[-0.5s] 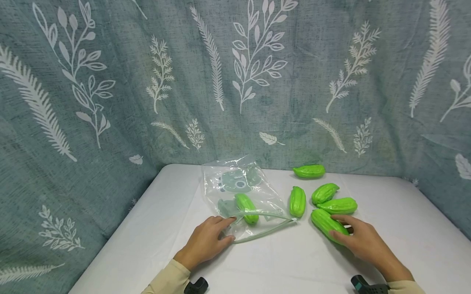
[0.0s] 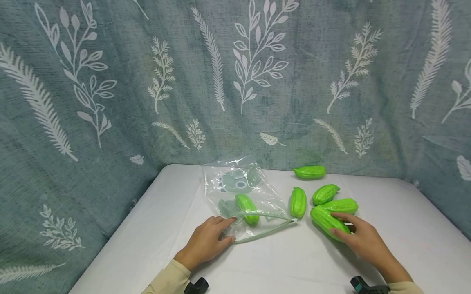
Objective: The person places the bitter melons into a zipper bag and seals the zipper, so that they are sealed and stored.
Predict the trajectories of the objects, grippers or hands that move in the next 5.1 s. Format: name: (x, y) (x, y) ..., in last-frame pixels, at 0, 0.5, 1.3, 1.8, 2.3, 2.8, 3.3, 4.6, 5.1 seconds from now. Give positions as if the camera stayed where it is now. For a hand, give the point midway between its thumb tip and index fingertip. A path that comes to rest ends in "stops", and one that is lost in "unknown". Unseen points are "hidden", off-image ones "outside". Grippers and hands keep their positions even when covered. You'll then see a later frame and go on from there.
green bitter melon: (329, 223) (328, 222) (322, 220) (318, 220) (311, 222) (305, 225) (298, 230) (280, 233) (279, 233)
right hand: (331, 218) (330, 216) (326, 214) (323, 215) (316, 219) (310, 222) (303, 226) (288, 228) (287, 232)

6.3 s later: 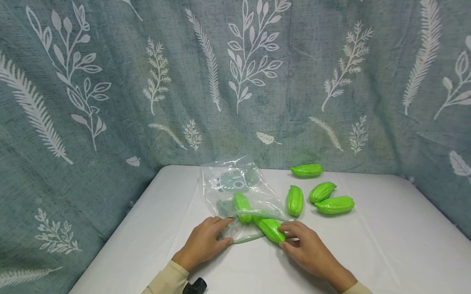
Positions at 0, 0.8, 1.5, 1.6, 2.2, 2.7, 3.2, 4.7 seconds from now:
green bitter melon: (270, 229) (268, 223) (266, 220) (266, 220) (266, 218) (264, 218) (262, 218) (259, 213)
right hand: (283, 234) (281, 231) (281, 228) (281, 228) (281, 227) (280, 227) (277, 231) (269, 240)

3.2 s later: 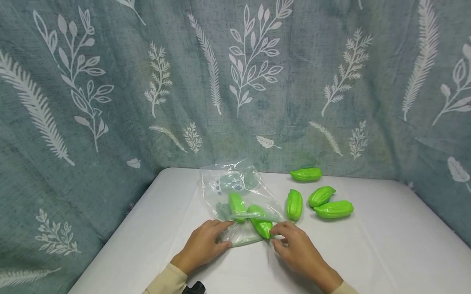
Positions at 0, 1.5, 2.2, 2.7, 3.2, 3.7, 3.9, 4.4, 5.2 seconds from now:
green bitter melon: (260, 221) (258, 217) (257, 213) (255, 208) stops
right hand: (275, 235) (267, 244) (265, 247) (260, 243) (258, 242) (262, 239) (270, 233) (288, 220) (300, 212)

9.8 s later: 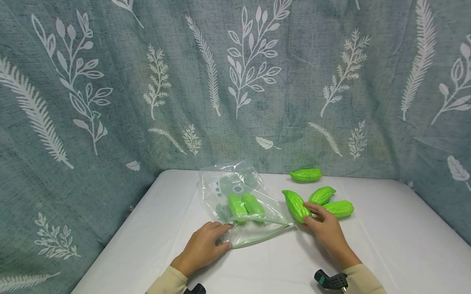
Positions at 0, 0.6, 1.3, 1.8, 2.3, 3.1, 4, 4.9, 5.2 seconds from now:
green bitter melon: (297, 207) (297, 207) (292, 217) (290, 218) (283, 224) (275, 232) (266, 234) (260, 232) (258, 232)
right hand: (307, 206) (307, 207) (306, 216) (304, 217) (297, 222) (290, 231) (279, 234) (271, 236) (270, 234)

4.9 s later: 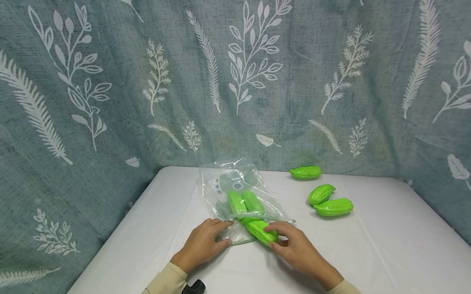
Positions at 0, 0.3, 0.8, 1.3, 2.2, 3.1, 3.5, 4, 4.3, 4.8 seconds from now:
green bitter melon: (260, 229) (258, 229) (257, 228) (256, 228) (254, 227) (250, 223) (249, 222) (245, 218) (243, 217) (240, 214)
right hand: (271, 234) (270, 232) (267, 231) (269, 233) (273, 243) (266, 244) (263, 242) (258, 242) (255, 241) (251, 240)

